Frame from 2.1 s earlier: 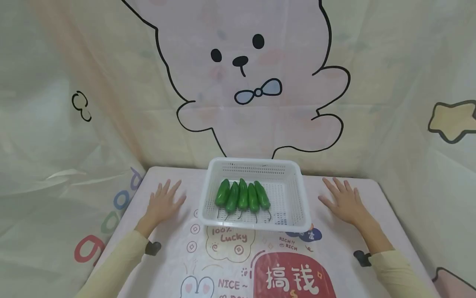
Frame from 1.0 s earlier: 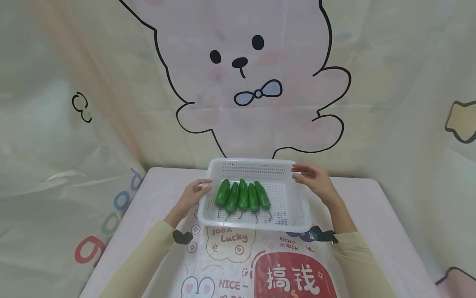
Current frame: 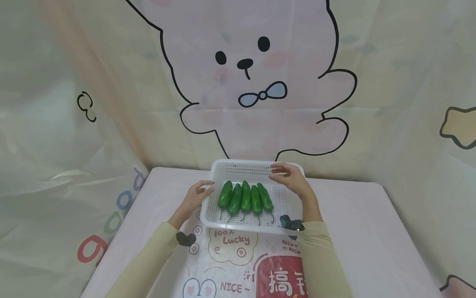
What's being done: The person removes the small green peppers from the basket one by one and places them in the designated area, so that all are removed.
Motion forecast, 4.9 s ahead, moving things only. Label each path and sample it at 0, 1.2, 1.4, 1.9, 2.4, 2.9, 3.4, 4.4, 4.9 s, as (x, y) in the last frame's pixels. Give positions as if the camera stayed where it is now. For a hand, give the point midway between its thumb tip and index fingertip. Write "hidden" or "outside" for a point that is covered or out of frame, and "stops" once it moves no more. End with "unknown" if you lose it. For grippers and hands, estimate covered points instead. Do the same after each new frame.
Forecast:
small green pepper: (266, 198) (266, 198) (266, 198) (265, 199) (265, 195) (265, 188) (262, 182) (264, 176) (275, 178)
right hand: (274, 172) (265, 185) (264, 187) (262, 191) (264, 187) (267, 177) (266, 171) (270, 165) (281, 165)

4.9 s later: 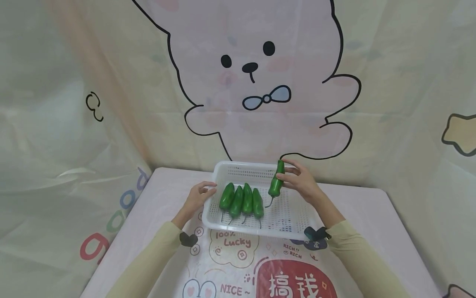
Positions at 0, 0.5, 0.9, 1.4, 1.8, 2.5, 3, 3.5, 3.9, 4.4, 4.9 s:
small green pepper: (277, 180) (290, 183) (302, 186) (317, 187) (325, 187) (328, 194) (324, 197) (321, 200) stops
right hand: (284, 168) (297, 172) (309, 174) (323, 175) (332, 175) (334, 184) (329, 188) (325, 190) stops

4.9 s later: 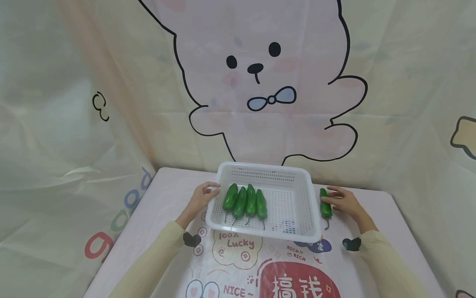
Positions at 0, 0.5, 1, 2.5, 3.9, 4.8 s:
right hand: (330, 194) (335, 190) (336, 187) (301, 173) (274, 173) (265, 186)

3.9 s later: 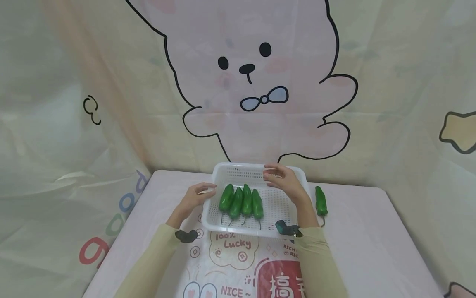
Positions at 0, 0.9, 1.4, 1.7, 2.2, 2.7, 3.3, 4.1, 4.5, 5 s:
small green pepper: (257, 204) (257, 204) (257, 204) (257, 204) (257, 205) (257, 203) (256, 194) (255, 183) (258, 179) (265, 179)
right hand: (268, 172) (260, 186) (258, 191) (256, 194) (255, 195) (256, 194) (257, 184) (262, 172) (265, 168) (272, 167)

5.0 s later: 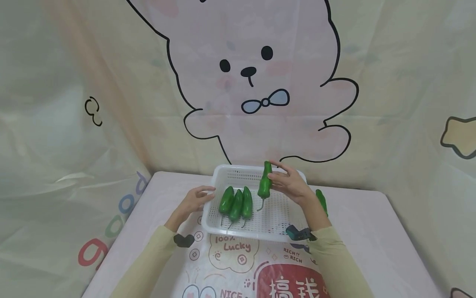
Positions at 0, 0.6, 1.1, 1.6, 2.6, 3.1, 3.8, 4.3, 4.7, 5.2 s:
small green pepper: (266, 181) (278, 188) (291, 192) (309, 195) (337, 200) (341, 204) (336, 205) (334, 206) stops
right hand: (273, 169) (285, 175) (298, 180) (316, 184) (345, 190) (347, 193) (341, 195) stops

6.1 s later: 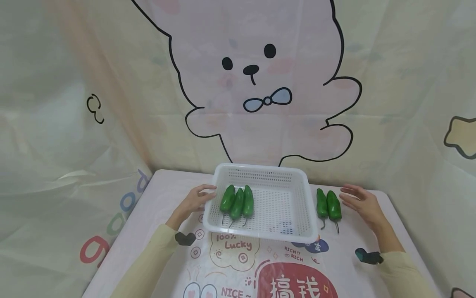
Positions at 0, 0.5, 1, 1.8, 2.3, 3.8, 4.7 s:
right hand: (347, 192) (337, 186) (325, 183) (303, 174) (288, 170) (260, 177) (250, 189)

